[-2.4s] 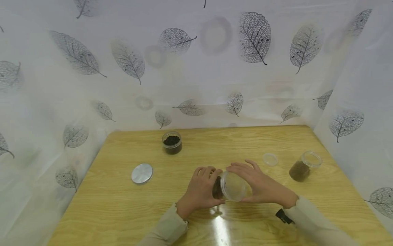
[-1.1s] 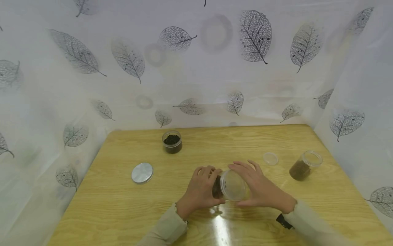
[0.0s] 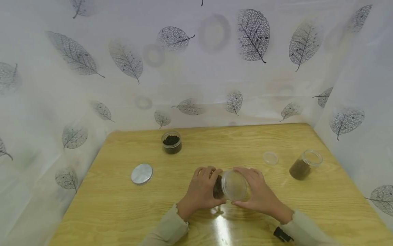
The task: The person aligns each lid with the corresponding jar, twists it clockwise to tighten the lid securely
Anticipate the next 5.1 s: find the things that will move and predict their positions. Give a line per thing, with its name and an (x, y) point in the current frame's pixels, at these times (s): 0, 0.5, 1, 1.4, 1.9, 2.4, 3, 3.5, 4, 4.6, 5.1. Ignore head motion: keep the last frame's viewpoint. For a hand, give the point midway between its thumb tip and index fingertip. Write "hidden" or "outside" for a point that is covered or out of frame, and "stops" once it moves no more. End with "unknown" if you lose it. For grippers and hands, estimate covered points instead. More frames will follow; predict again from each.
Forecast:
large clear jar of brown tea: (221, 187) (221, 186) (221, 186) (221, 186) (221, 186) (222, 181) (220, 149) (217, 140) stops
large clear plastic lid: (235, 186) (235, 185) (234, 185) (234, 185) (235, 186) (229, 175) (221, 138) (217, 128) stops
left hand: (224, 187) (224, 188) (224, 188) (225, 188) (225, 187) (223, 181) (222, 145) (219, 134) (218, 134) (218, 135) (211, 142)
right hand: (232, 187) (234, 187) (236, 188) (235, 189) (235, 188) (228, 181) (224, 144) (220, 134) (220, 134) (220, 134) (230, 140)

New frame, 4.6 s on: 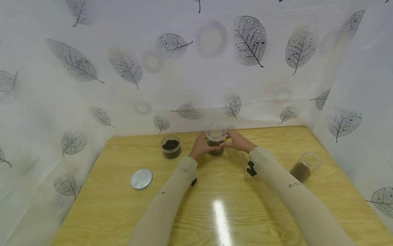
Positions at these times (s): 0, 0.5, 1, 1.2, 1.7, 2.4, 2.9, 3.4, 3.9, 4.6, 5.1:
short clear jar of dark tea: (171, 147) (171, 147) (171, 147) (171, 147) (171, 147) (171, 147) (171, 148) (170, 148) (173, 148) (200, 160) (219, 174)
silver metal lid: (141, 179) (141, 179) (141, 179) (141, 179) (143, 178) (146, 176) (146, 177) (145, 177) (147, 175) (169, 166) (195, 175)
left hand: (217, 138) (210, 145) (197, 160) (186, 167) (155, 171) (149, 175) (147, 178) (147, 178) (148, 174) (174, 164) (200, 172)
right hand: (219, 138) (229, 143) (225, 156) (214, 158) (186, 150) (173, 145) (174, 145) (172, 148) (173, 148) (200, 160) (220, 176)

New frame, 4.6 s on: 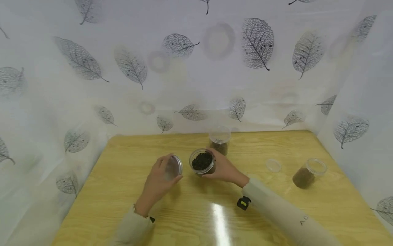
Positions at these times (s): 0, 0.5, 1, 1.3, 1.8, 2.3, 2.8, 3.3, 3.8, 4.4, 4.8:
short clear jar of dark tea: (203, 163) (223, 177) (232, 186) (233, 187) (234, 188) (234, 190) (237, 190) stops
silver metal lid: (173, 167) (198, 177) (210, 185) (211, 185) (210, 186) (214, 185) (224, 185) (228, 187) stops
left hand: (177, 166) (203, 175) (215, 184) (216, 184) (214, 185) (217, 184) (227, 185) (231, 187) (233, 187) (231, 188) (230, 191)
right hand: (203, 162) (223, 179) (232, 188) stops

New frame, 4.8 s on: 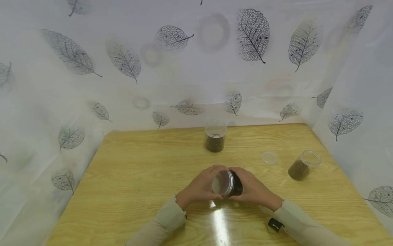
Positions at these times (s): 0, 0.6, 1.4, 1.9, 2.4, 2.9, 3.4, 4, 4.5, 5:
left hand: (226, 185) (225, 182) (223, 186) (223, 188) (223, 186) (223, 185) (219, 186) (219, 185) (219, 181) (220, 185)

